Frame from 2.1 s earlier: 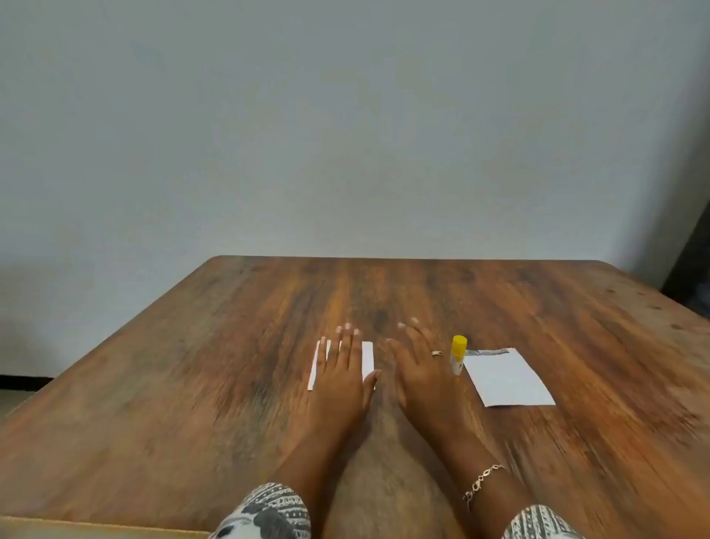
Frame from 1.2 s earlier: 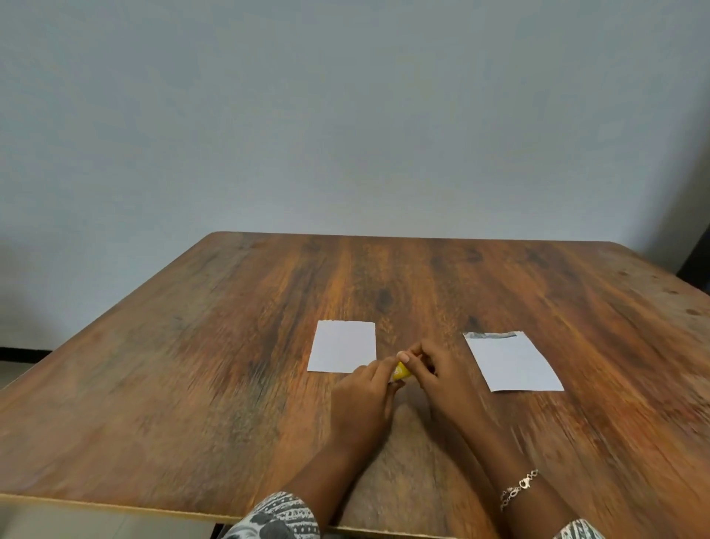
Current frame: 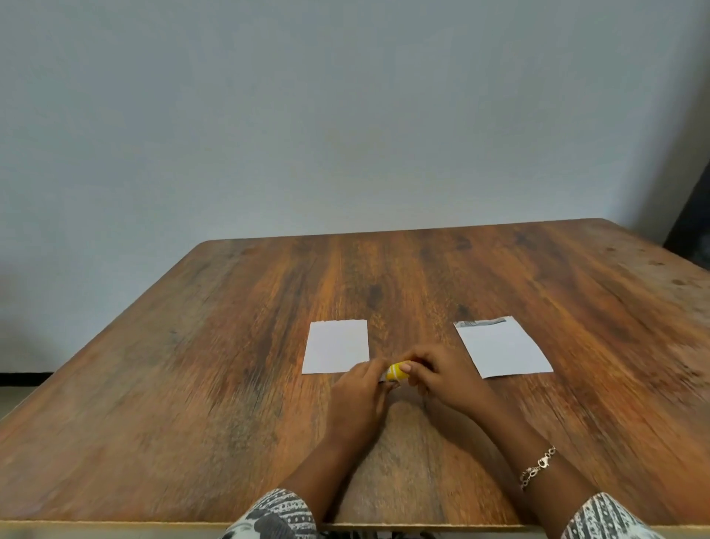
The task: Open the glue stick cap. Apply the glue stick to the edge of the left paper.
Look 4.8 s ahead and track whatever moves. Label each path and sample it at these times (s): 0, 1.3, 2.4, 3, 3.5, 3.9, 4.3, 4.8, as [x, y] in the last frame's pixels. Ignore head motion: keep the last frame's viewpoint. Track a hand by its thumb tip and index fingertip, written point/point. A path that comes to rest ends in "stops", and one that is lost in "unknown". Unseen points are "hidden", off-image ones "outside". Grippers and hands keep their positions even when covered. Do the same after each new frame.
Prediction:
glue stick tube: [388, 376] [374, 339] [398, 348] [392, 344] [395, 342] [403, 340] stops
yellow glue cap: [402, 371] [435, 346] stops
left hand: [395, 377]/[392, 362] [389, 335]/[380, 336] [408, 351]/[406, 330] [402, 347]/[402, 327] [404, 345]/[402, 325] [410, 343]/[407, 323] stops
right hand: [398, 361]/[396, 359] [383, 373]/[380, 341] [395, 364]/[393, 344] [397, 363]/[388, 339] [391, 363]/[388, 333] [393, 358]/[392, 331] [395, 352]/[396, 322] [394, 357]/[387, 329]

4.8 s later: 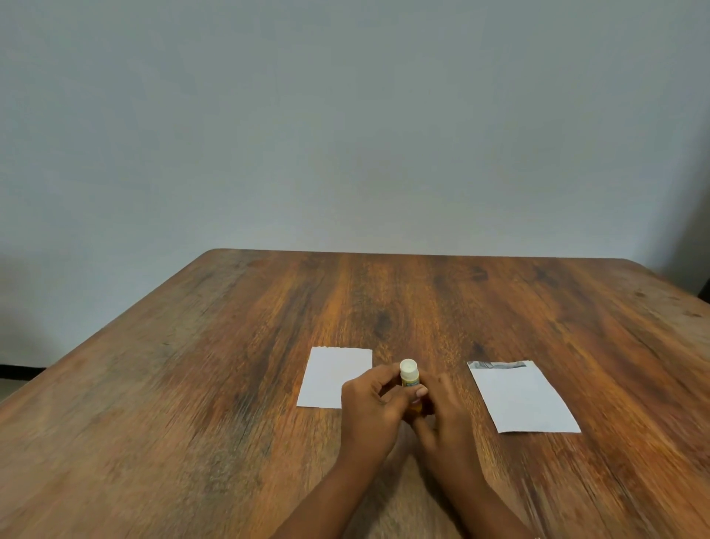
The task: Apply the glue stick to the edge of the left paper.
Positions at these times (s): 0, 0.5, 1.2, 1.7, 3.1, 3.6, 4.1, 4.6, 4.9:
left hand: [418, 382]/[419, 364] [414, 383]/[418, 367] [407, 380]/[406, 366] [408, 381]/[408, 367] [357, 368]/[358, 344] [415, 380]/[406, 371] [411, 376]/[403, 372] [412, 379]/[402, 374] [414, 383]/[402, 384]
right hand: [401, 400]/[396, 368] [402, 399]/[401, 366] [395, 407]/[390, 367] [397, 410]/[390, 376] [394, 406]/[409, 364] [390, 413]/[397, 369] [391, 409]/[397, 363] [395, 409]/[395, 368] [398, 409]/[394, 373]

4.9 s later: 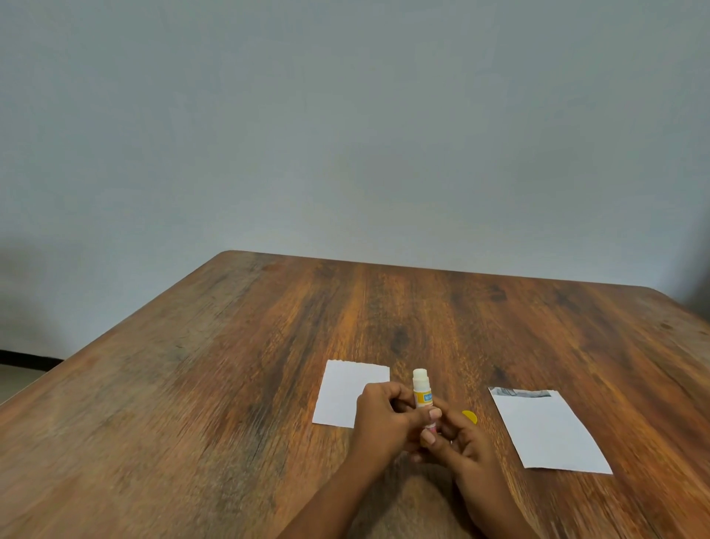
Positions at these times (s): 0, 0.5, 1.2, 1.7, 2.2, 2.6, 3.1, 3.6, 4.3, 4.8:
glue stick tube: [424, 400] [439, 405] [419, 352] [407, 355] [403, 355] [401, 357] [403, 367] [404, 386] [412, 413] [429, 410]
plain white paper: [351, 393] [351, 393] [359, 396] [359, 395] [359, 396] [358, 395] [358, 396] [358, 396] [357, 397] [350, 417]
left hand: [439, 409]/[427, 409] [408, 378]/[405, 382] [369, 402]/[371, 374] [371, 401]/[372, 372] [371, 403]/[372, 375] [370, 402]/[372, 373] [369, 403]/[371, 374] [369, 403]/[371, 373] [369, 406]/[369, 376] [377, 398]/[341, 375]
right hand: [420, 435]/[417, 396] [431, 421]/[432, 387] [406, 345]/[403, 348] [396, 355]/[401, 361] [389, 357]/[396, 359] [388, 359]/[392, 359] [390, 368]/[395, 371] [391, 387]/[395, 390] [393, 417]/[394, 415] [415, 406]/[413, 408]

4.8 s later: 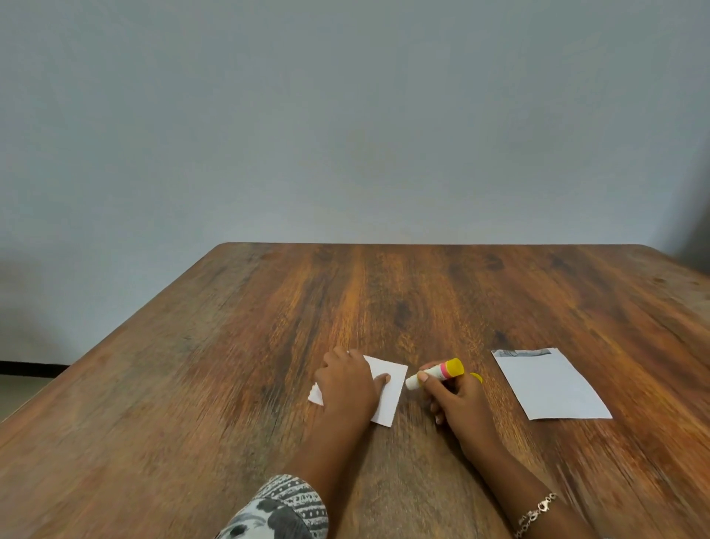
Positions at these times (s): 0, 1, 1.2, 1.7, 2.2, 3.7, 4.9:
glue stick tube: [435, 374] [417, 349] [416, 350] [418, 360] [419, 382] [435, 379] [418, 347]
left hand: [385, 369]/[348, 351] [369, 382]/[372, 363] [370, 381]/[373, 363] [369, 381]/[373, 363] [364, 383]/[373, 363] [376, 359]/[369, 346] [377, 382]/[386, 361]
right hand: [421, 373]/[420, 375] [406, 349]/[406, 351] [406, 350]/[405, 355] [406, 362]/[405, 365] [405, 384]/[403, 388] [422, 377]/[417, 377] [408, 345]/[408, 346]

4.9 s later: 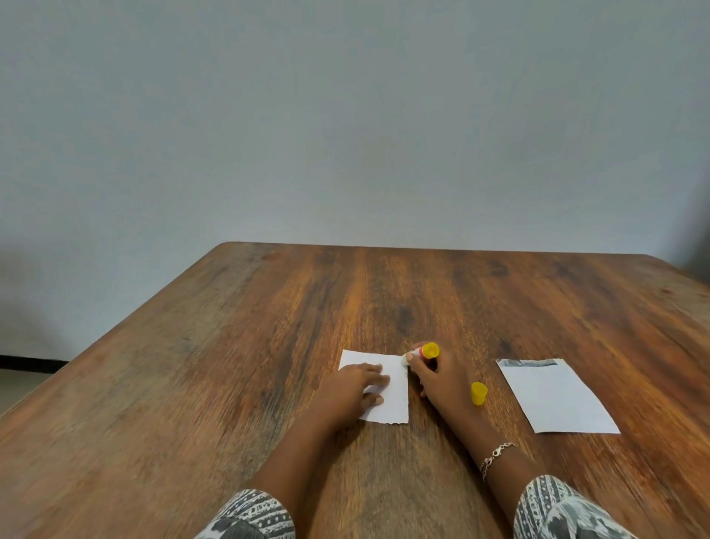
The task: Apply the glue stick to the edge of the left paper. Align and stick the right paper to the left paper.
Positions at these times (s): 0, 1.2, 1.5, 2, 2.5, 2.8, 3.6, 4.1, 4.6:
glue stick tube: [422, 355] [438, 412] [441, 404] [443, 375] [433, 357] [431, 356] [421, 406] [466, 395] [481, 333]
plain white paper: [373, 387] [372, 387] [373, 385] [369, 383] [367, 381] [366, 382] [367, 383] [376, 377] [383, 376]
left hand: [379, 389]/[389, 368] [372, 382]/[389, 364] [356, 389]/[388, 374] [383, 384]/[370, 359] [387, 385]/[368, 356] [386, 385]/[368, 355] [375, 386]/[367, 353] [378, 377]/[379, 352] [377, 373]/[386, 348]
right hand: [411, 352]/[411, 353] [423, 407]/[415, 406] [427, 399]/[418, 401] [431, 372]/[425, 373] [421, 354]/[417, 358] [418, 354]/[417, 355] [402, 404]/[399, 401] [453, 397]/[448, 385] [460, 346]/[462, 325]

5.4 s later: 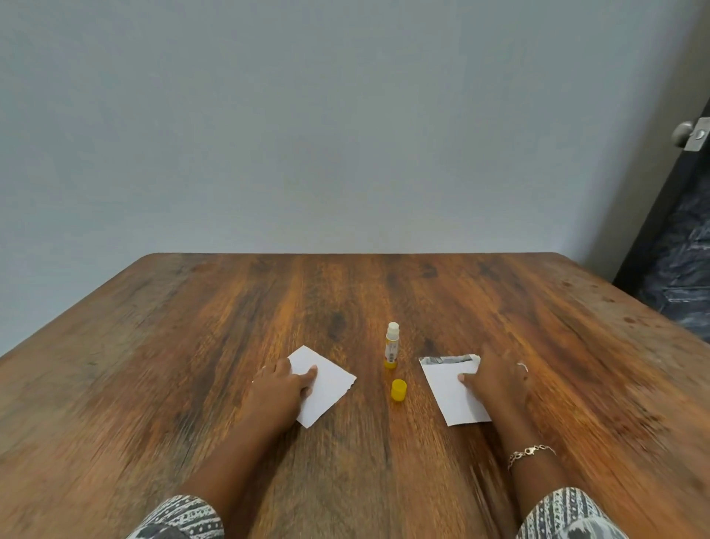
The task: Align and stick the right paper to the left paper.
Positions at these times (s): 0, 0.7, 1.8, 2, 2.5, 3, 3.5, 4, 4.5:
plain white paper: [312, 385] [312, 386] [305, 360] [309, 360] [313, 356] [310, 333] [279, 383] stops
white paper with gray strip: [460, 389] [456, 343] [329, 414] [338, 416] [331, 414] [324, 382] [331, 379] [335, 377] [336, 375]
left hand: [307, 382]/[317, 356] [326, 356]/[320, 349] [301, 352]/[289, 353] [298, 356]/[290, 354] [282, 364]/[287, 362] [285, 358]/[297, 348] [282, 356]/[299, 345] stops
right hand: [461, 373]/[480, 355] [474, 333]/[475, 320] [367, 378]/[359, 374] [376, 382]/[368, 377] [371, 381]/[368, 378] [362, 345]/[368, 330] [370, 345]/[372, 337] [377, 341]/[376, 337] [377, 339]/[374, 337]

